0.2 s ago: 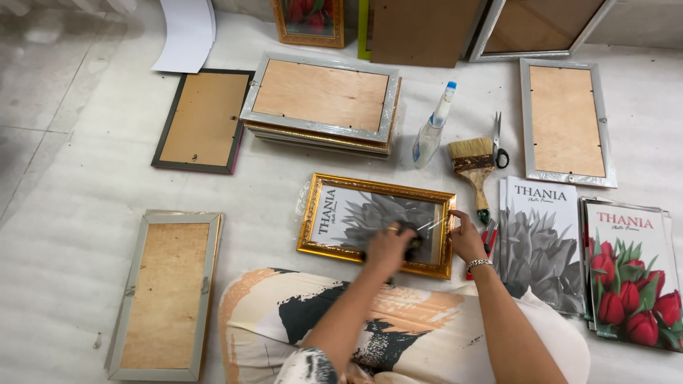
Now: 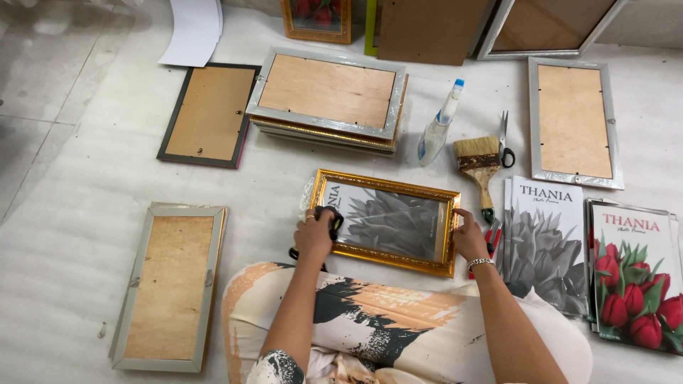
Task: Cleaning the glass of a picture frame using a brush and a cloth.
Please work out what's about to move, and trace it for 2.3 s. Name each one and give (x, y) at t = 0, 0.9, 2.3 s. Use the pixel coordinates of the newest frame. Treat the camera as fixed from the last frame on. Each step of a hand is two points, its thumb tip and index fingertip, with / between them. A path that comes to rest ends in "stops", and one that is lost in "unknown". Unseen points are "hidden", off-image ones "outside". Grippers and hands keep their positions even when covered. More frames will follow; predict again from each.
dark cleaning cloth: (327, 223) (363, 231) (418, 214)
left hand: (330, 229)/(334, 221) (363, 239)/(372, 232) (425, 220)/(426, 211)

